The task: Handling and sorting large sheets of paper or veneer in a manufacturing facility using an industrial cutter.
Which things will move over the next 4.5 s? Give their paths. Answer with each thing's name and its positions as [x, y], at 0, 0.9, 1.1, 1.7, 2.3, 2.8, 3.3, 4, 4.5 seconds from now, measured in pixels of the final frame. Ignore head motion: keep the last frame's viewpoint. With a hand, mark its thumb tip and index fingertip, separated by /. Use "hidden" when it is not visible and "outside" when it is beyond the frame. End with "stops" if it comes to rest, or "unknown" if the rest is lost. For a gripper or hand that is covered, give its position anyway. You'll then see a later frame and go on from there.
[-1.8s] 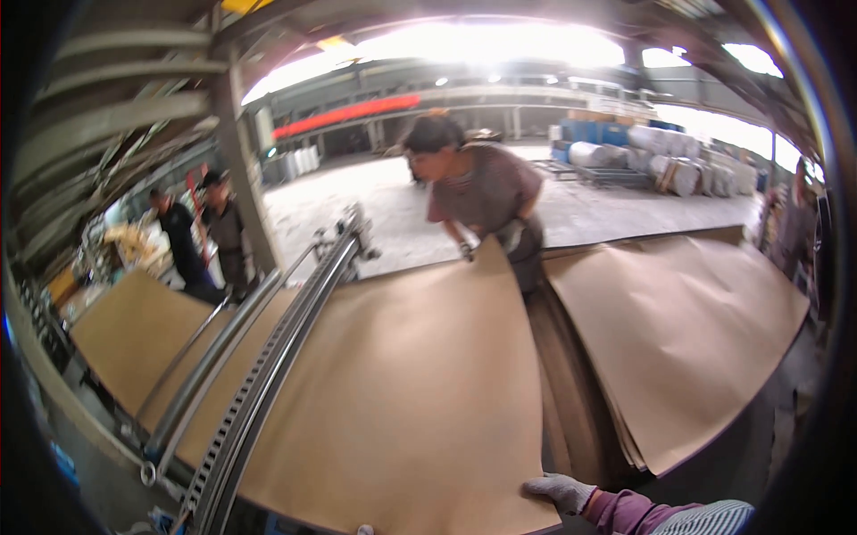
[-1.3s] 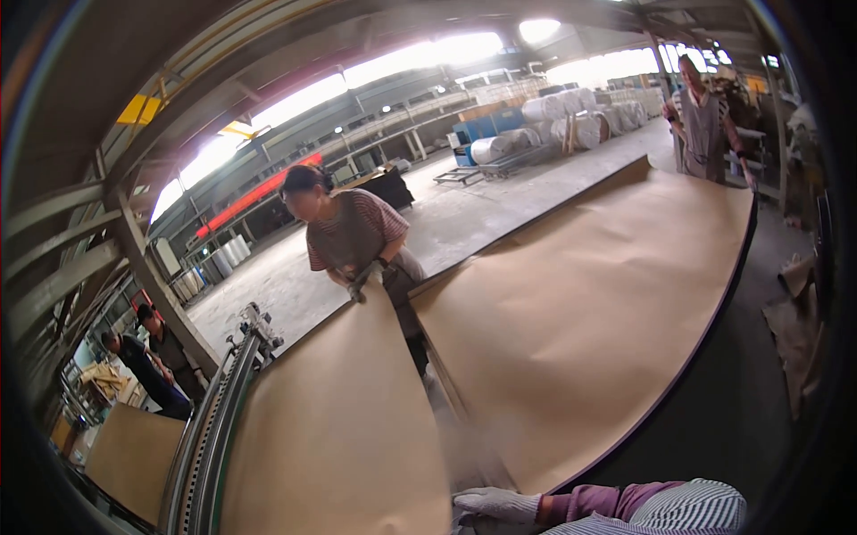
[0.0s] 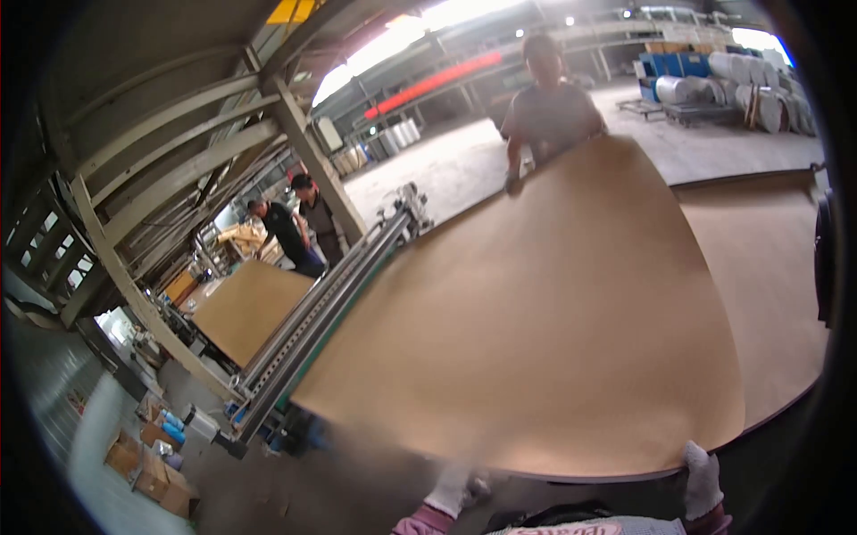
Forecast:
large tan sheet: [536, 321] [559, 337] [546, 343] [601, 329] [655, 314] [657, 312] [683, 310] [709, 283] [709, 283]
large tan sheet: hidden hidden hidden hidden hidden hidden [344, 348] [344, 348] [336, 371]
left hand: [467, 452]/[476, 461] [508, 464]/[520, 472] [551, 465]/[558, 476] [505, 452]/[506, 459] [444, 440]/[451, 443] [489, 437]/[498, 443] [498, 456]/[507, 455] [391, 473]/[381, 481] [360, 434]/[364, 436]
right hand: [688, 445]/[679, 429] [705, 446]/[687, 445] [663, 442]/[653, 442] [604, 455]/[593, 458] [621, 446]/[600, 464] [771, 389]/[762, 399] [732, 415]/[725, 421] [638, 482]/[648, 475] [459, 462]/[472, 460]

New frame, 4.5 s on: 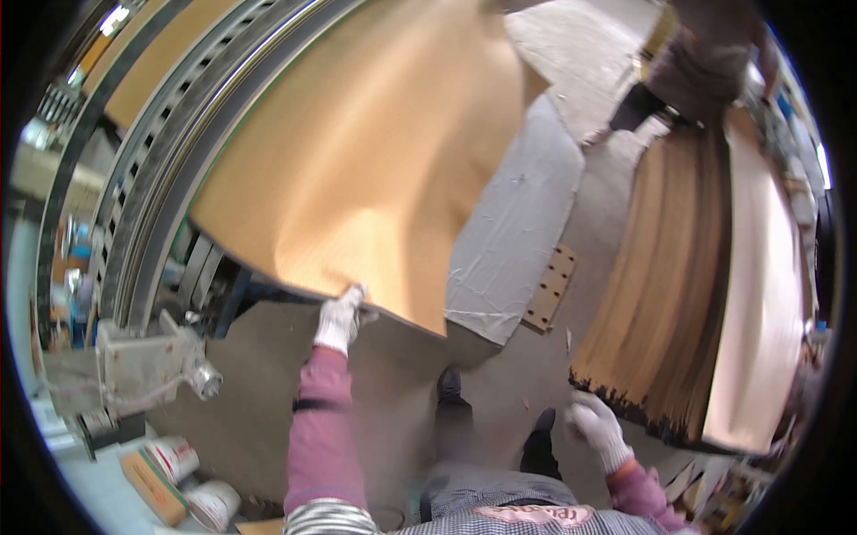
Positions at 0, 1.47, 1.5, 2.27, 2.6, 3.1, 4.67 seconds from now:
large tan sheet: [375, 160] hidden hidden [793, 376] [789, 367] [780, 360] [755, 330]
left hand: [359, 285]/[362, 285] [688, 477]/[705, 459] [687, 471]/[696, 454] [699, 483]/[693, 471] [679, 459]/[668, 466] [676, 435]/[666, 440] [644, 415]/[638, 424]

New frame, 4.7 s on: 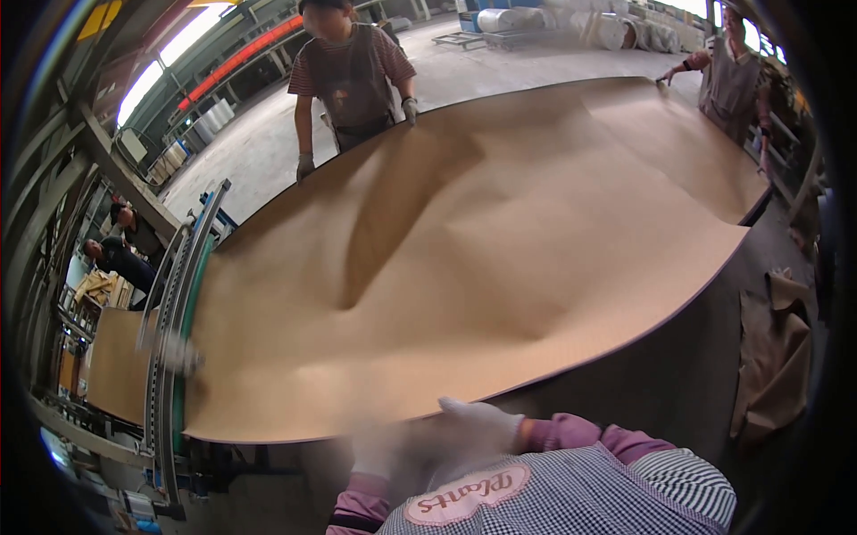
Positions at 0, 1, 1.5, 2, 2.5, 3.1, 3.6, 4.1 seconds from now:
large tan sheet: [455, 261] [546, 233] [516, 220] [475, 225] stops
large tan sheet: hidden [204, 355] [204, 355] [223, 386] [194, 377] [150, 380] [269, 315] [277, 329]
left hand: [364, 413]/[374, 421] [438, 400]/[449, 402] [462, 389]/[461, 405] [290, 457]/[285, 473] [264, 444]/[270, 443] [265, 467]/[243, 447] [285, 431]/[287, 429] [399, 423]/[401, 402]
right hand: [454, 398]/[447, 415] [610, 338]/[604, 343] [598, 325]/[598, 343] [473, 442]/[479, 448] [346, 420]/[344, 428] [295, 413]/[299, 406] [448, 358]/[444, 324] [412, 436]/[403, 421]

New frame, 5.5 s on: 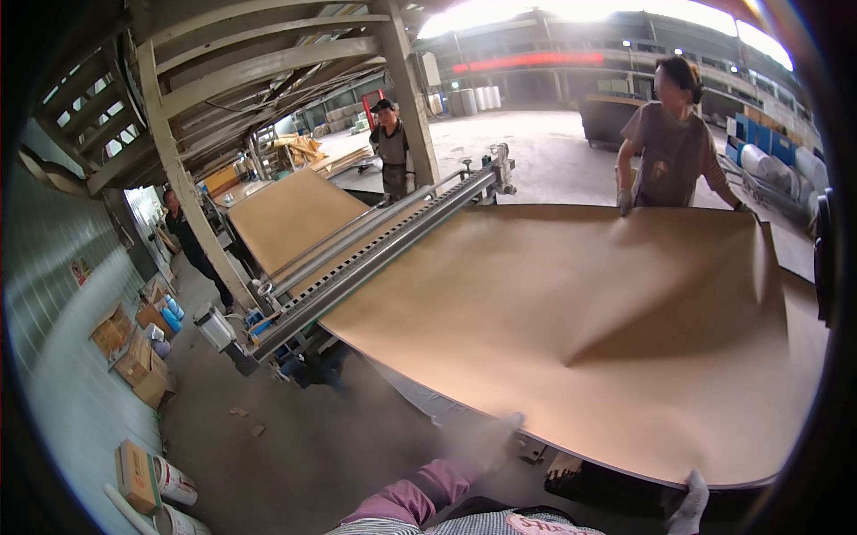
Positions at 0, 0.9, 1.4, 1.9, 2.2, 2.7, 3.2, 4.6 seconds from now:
large tan sheet: [576, 328] [661, 347] [705, 373] [716, 364] [755, 382] [747, 386] [682, 360] [682, 360]
left hand: [519, 415]/[524, 423] [512, 421]/[512, 429] [466, 396]/[471, 405] [503, 406]/[504, 409] [552, 436]/[544, 445] [589, 461]/[585, 462] [463, 463]/[463, 471] [417, 405]/[399, 381]
right hand: [697, 470]/[685, 469] [614, 444]/[591, 457] [619, 447]/[599, 466] [740, 465]/[737, 463] unknown

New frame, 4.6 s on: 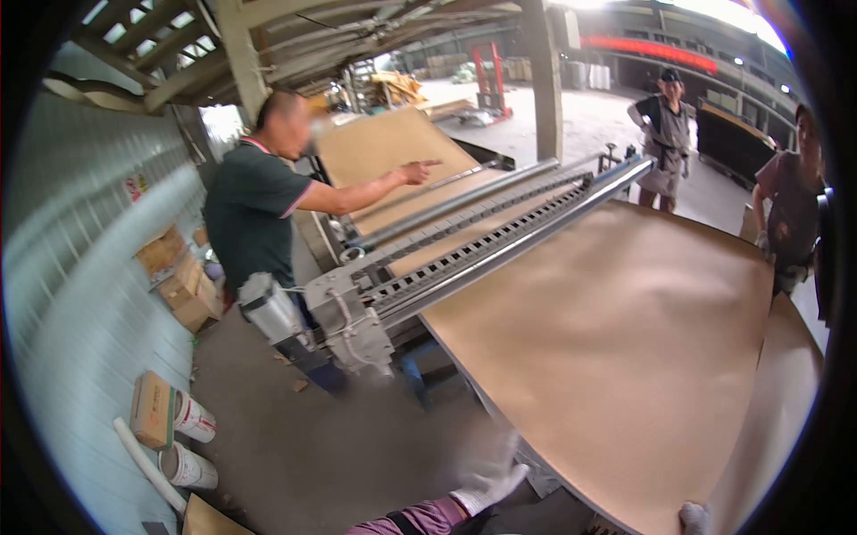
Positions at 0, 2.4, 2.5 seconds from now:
large tan sheet: [623, 341] [734, 440] [729, 440]
left hand: [528, 465]/[515, 431] outside outside/[677, 534]

